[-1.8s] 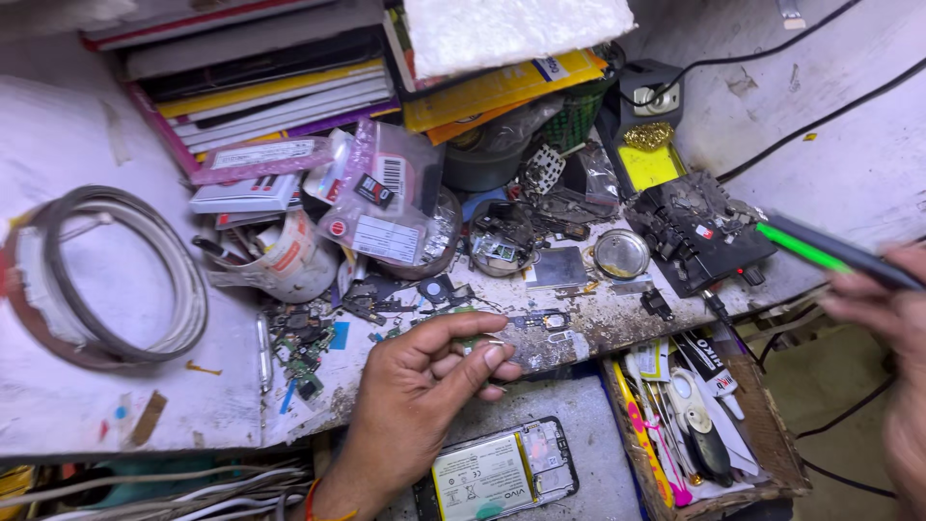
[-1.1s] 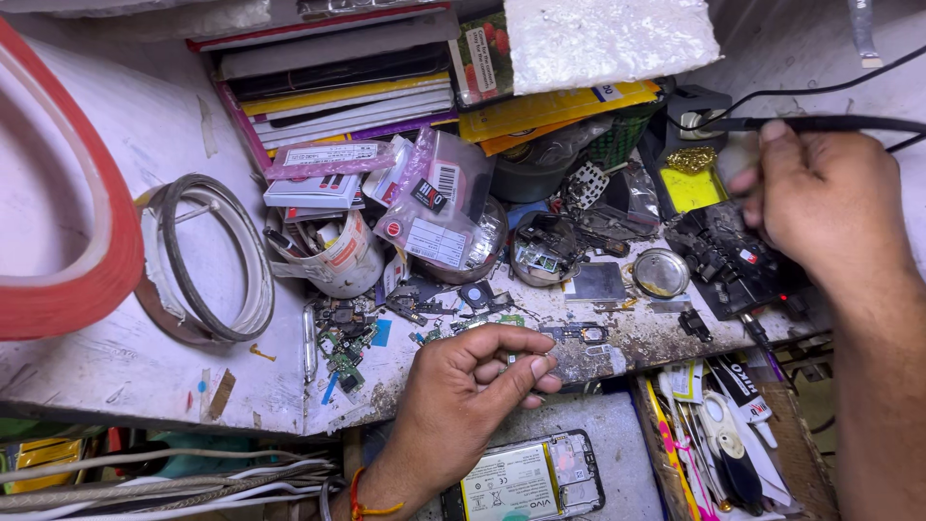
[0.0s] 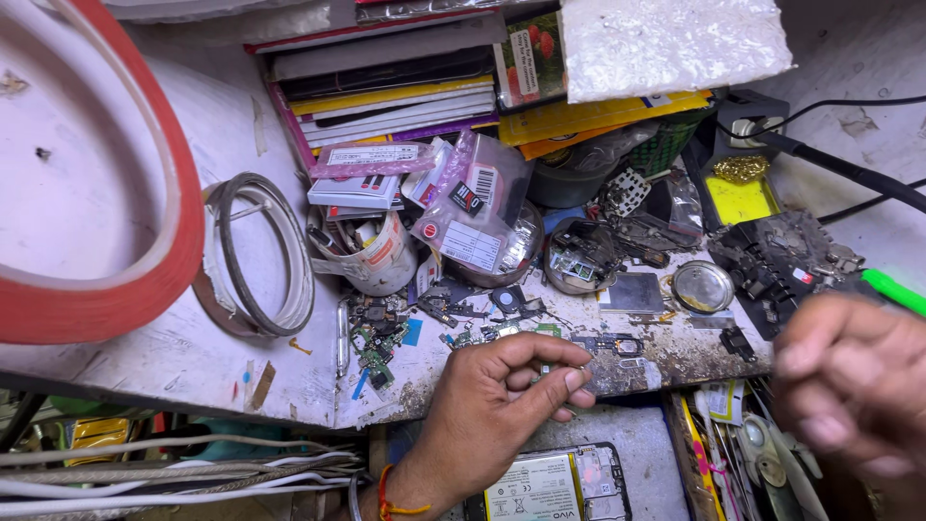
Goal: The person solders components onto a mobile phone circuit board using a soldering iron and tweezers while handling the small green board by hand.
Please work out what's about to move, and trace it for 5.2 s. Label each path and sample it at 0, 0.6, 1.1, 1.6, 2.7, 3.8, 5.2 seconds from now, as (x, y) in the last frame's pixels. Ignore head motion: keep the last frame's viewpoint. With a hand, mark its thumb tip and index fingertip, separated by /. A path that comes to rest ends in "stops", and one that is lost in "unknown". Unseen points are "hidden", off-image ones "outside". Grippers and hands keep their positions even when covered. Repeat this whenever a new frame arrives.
small green circuit board: (547, 368) (658, 508) (643, 476) (616, 447) (562, 378) stops
tiny metal connector part: hidden hidden hidden (663, 454) (783, 416) (631, 397) (720, 302)
left hand: (573, 379)/(588, 359) outside outside (636, 484)/(656, 470) (593, 405)/(602, 384) stops
right hand: (840, 350)/(796, 352) (668, 499)/(646, 481) (662, 482)/(645, 463) (685, 472)/(669, 439) (804, 429)/(811, 415) (651, 409)/(653, 385) (733, 314)/(741, 306)

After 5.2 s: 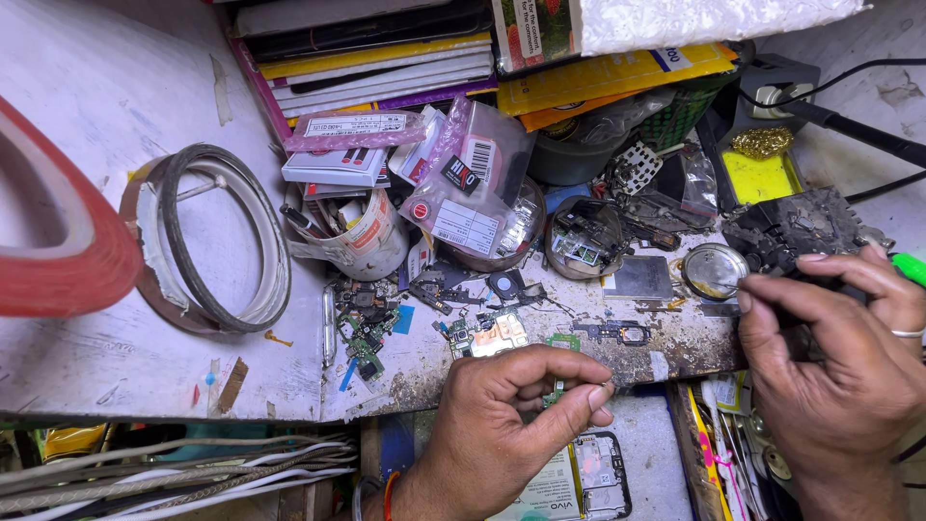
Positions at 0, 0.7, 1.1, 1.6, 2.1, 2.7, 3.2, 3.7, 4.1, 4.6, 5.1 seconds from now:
tiny metal connector part: (734, 287) (713, 287) (713, 289) (713, 289) (713, 290) (746, 348) (634, 396) (629, 392) stops
right hand: (746, 300)/(757, 291) (728, 304)/(731, 301) (730, 304)/(734, 300) (730, 306)/(734, 300) (730, 305)/(735, 298) (763, 354)/(775, 351) (656, 408)/(660, 381) (643, 404)/(651, 379) (640, 405)/(650, 379) stops

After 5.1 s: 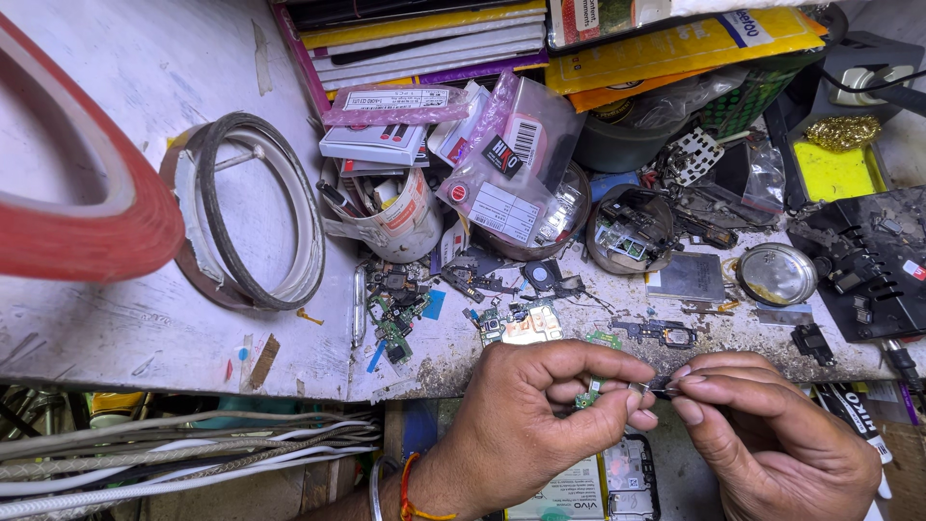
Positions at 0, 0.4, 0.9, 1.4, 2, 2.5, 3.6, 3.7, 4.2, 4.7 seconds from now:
small green circuit board: (595, 373) (594, 373) (594, 374) (594, 374) (594, 373) hidden (594, 374) (594, 374) (612, 402) (657, 442)
tiny metal connector part: (667, 391) (680, 402) (671, 395) (668, 393) (669, 392) (668, 392) (668, 395) (668, 397) (703, 381) (718, 345)
right hand: (680, 403)/(693, 380) (702, 406)/(713, 385) (682, 410)/(696, 389) (679, 408)/(694, 385) (682, 405)/(695, 385) (684, 406)/(696, 386) (684, 409)/(696, 389) (683, 413)/(698, 392) (731, 383)/(747, 377) (730, 359)/(745, 350)

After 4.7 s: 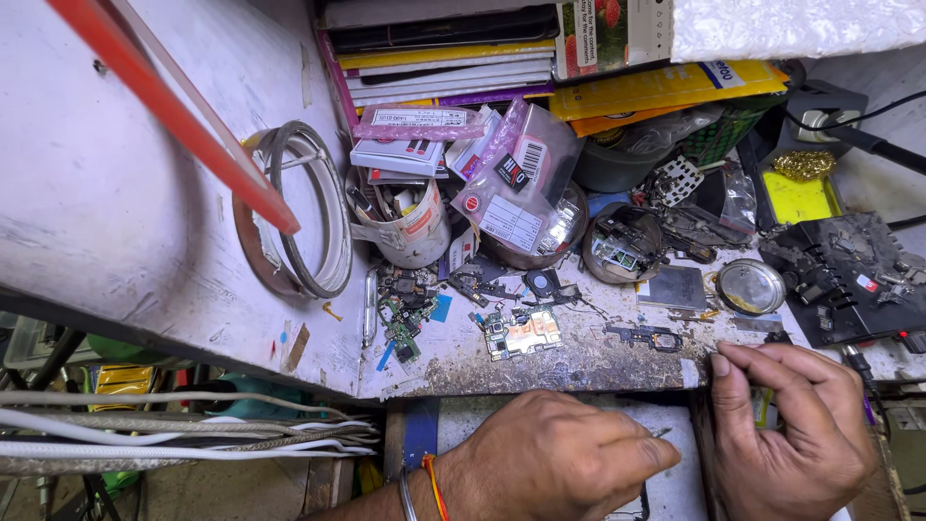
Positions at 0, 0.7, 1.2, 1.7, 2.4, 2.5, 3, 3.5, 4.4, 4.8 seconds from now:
black soldering iron: (886, 149) (886, 149) (886, 149) outside (854, 416) (845, 418) (840, 406) (809, 401) (747, 407) (752, 406)
small green circuit board: (658, 434) (639, 388) (592, 371) (584, 368) (587, 362) (589, 362) (586, 357) (616, 395) (670, 465) hidden
tiny metal connector part: (710, 349) (766, 368) hidden hidden hidden hidden hidden hidden hidden hidden
left hand: (632, 477)/(653, 462) (638, 433)/(663, 408) (622, 398)/(635, 374) (614, 388)/(628, 368) (616, 383)/(631, 364) (619, 380)/(632, 361) (617, 376)/(629, 357) outside/(653, 520) (635, 498)/(652, 472) (632, 513)/(662, 491)
right hand: (722, 362)/(735, 353) (780, 378)/(799, 369) (874, 378)/(887, 329) outside outside/(846, 406) outside/(837, 409) outside/(837, 430) (790, 418)/(811, 421) (732, 409)/(751, 412) (759, 417)/(774, 423)

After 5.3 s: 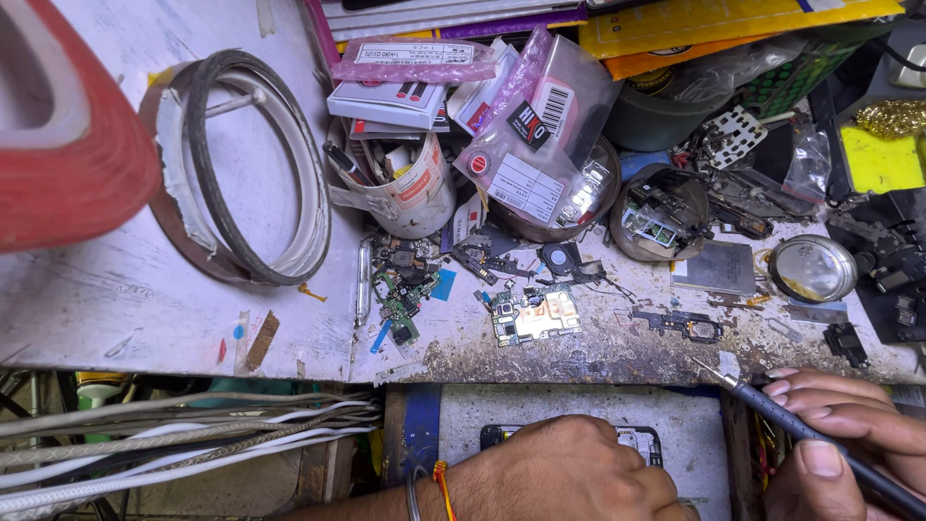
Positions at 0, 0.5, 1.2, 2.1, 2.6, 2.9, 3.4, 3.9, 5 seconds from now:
black soldering iron: (815, 440) (819, 436) (893, 362) (865, 348) (861, 347) (862, 348) (861, 344) stops
left hand: outside/(653, 519) outside (641, 491)/(646, 475) (642, 490)/(652, 463) (643, 488)/(651, 465) (643, 489)/(648, 466) (643, 487)/(645, 464) stops
right hand: (812, 436)/(817, 443) (790, 423)/(809, 428) (839, 314)/(856, 287) (808, 297)/(820, 277) (807, 299)/(817, 277) (806, 297)/(816, 276) (804, 295)/(816, 277) (805, 293)/(820, 276) (808, 295)/(824, 279)

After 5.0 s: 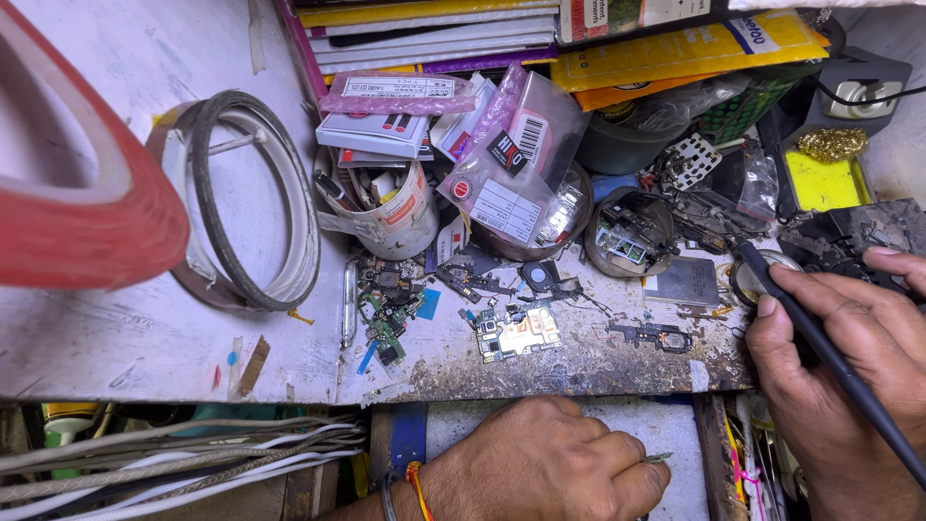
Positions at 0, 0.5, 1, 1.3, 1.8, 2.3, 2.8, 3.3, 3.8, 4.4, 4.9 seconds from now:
black soldering iron: (823, 349) (751, 414) (691, 438) (662, 420) (650, 410) (734, 433) (808, 423) (801, 434) (766, 464) stops
small green circuit board: (657, 457) hidden hidden hidden hidden hidden (582, 377) stops
left hand: (627, 498)/(622, 480) outside unknown
right hand: (772, 308)/(785, 292) (765, 470)/(767, 396) (694, 487)/(669, 446) (682, 473)/(651, 437) (710, 451)/(666, 418) (772, 440)/(714, 399) (815, 440)/(793, 425) (806, 445)/(782, 430) (742, 450)/(739, 428) (735, 449)/(730, 425) (733, 448)/(726, 426)

